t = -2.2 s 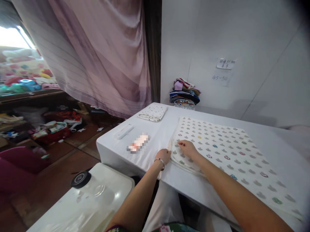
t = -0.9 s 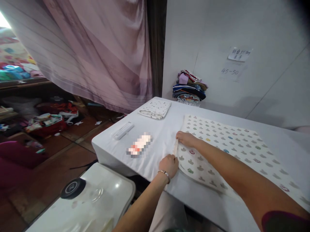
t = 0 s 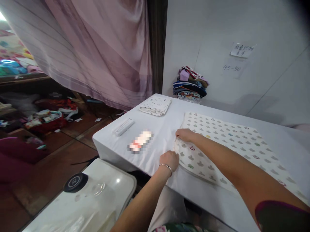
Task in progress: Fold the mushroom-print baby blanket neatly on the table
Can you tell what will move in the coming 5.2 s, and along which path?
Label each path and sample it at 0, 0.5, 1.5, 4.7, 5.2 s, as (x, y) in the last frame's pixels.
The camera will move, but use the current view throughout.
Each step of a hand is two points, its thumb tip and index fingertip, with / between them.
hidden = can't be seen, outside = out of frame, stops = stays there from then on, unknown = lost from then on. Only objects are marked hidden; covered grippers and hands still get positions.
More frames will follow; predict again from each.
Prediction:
white mushroom-print baby blanket: (224, 142) (225, 144) (227, 150) (223, 148) (222, 151)
left hand: (177, 154)/(175, 158) (177, 155)/(174, 158) (177, 152)/(174, 155) (184, 115)/(185, 113) (184, 116)/(186, 114)
right hand: (178, 137)/(177, 139) (182, 147)/(178, 143) (193, 165)/(193, 153) (234, 173)/(235, 158) unknown

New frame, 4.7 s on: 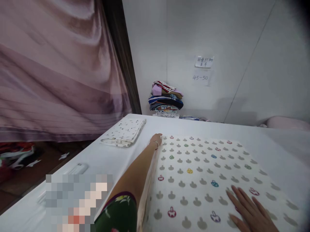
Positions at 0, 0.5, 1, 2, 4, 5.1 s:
white mushroom-print baby blanket: (211, 180) (211, 181) (210, 181) (204, 182) (225, 212) (217, 200)
left hand: (161, 139)/(162, 136) (160, 140)/(163, 136) (161, 137)/(161, 135) (173, 143)/(167, 136) outside outside

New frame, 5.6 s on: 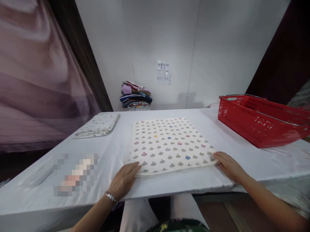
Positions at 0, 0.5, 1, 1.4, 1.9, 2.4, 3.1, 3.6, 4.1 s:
left hand: (131, 176)/(141, 167) (133, 178)/(139, 174) (131, 181)/(139, 176) (134, 167)/(137, 163) (129, 157)/(127, 154) (131, 151)/(133, 153) (132, 154)/(130, 150) (130, 154)/(131, 155) (131, 151)/(131, 151)
right hand: (221, 163)/(212, 157) (221, 164)/(214, 161) (222, 165)/(214, 162) (194, 170)/(188, 160) (169, 169)/(165, 161) (134, 149)/(134, 149) stops

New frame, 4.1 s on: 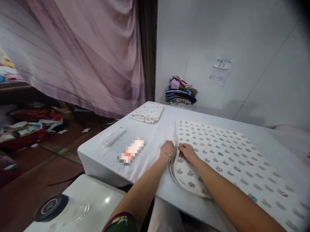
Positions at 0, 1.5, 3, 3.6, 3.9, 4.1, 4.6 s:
left hand: (175, 147)/(174, 147) (174, 143)/(175, 142) (174, 143)/(173, 139) (176, 147)/(176, 139) stops
right hand: (179, 147)/(179, 150) (177, 148)/(176, 150) (176, 149)/(175, 149) (174, 133)/(177, 136) (177, 136)/(177, 137) (178, 135)/(177, 133) (174, 135)/(176, 129)

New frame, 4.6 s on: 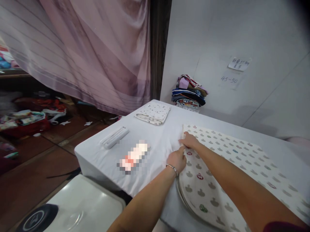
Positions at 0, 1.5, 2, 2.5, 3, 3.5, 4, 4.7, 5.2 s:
white mushroom-print baby blanket: (234, 162) (228, 156) (228, 156) (228, 155) (228, 151) (231, 167) stops
right hand: (182, 141)/(184, 134) (185, 126)/(183, 127) (185, 126)/(183, 126) (184, 124)/(182, 124) (186, 128)/(184, 125) (186, 139)/(186, 135) (188, 150)/(183, 147) (184, 147)/(180, 149) (184, 148)/(180, 149)

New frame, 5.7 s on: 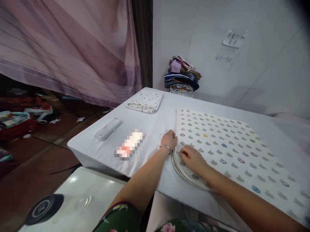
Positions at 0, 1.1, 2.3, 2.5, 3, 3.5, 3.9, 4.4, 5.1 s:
white mushroom-print baby blanket: (221, 144) (221, 146) (226, 149) (227, 150) (229, 150) (228, 149) (229, 151) (225, 148) (224, 146)
left hand: (175, 138)/(175, 136) (175, 138)/(176, 136) (177, 154)/(173, 155) (177, 154)/(173, 154) (172, 152)/(171, 154) (173, 152)/(172, 151) (168, 161)/(171, 160) (177, 170)/(186, 166) (178, 167)/(184, 165)
right hand: (181, 152)/(182, 155) (176, 163)/(179, 168) (183, 179)/(179, 178) (182, 179)/(178, 176) (188, 179)/(183, 179) (203, 187)/(195, 185) (212, 188)/(204, 182) (276, 202)/(269, 192) outside

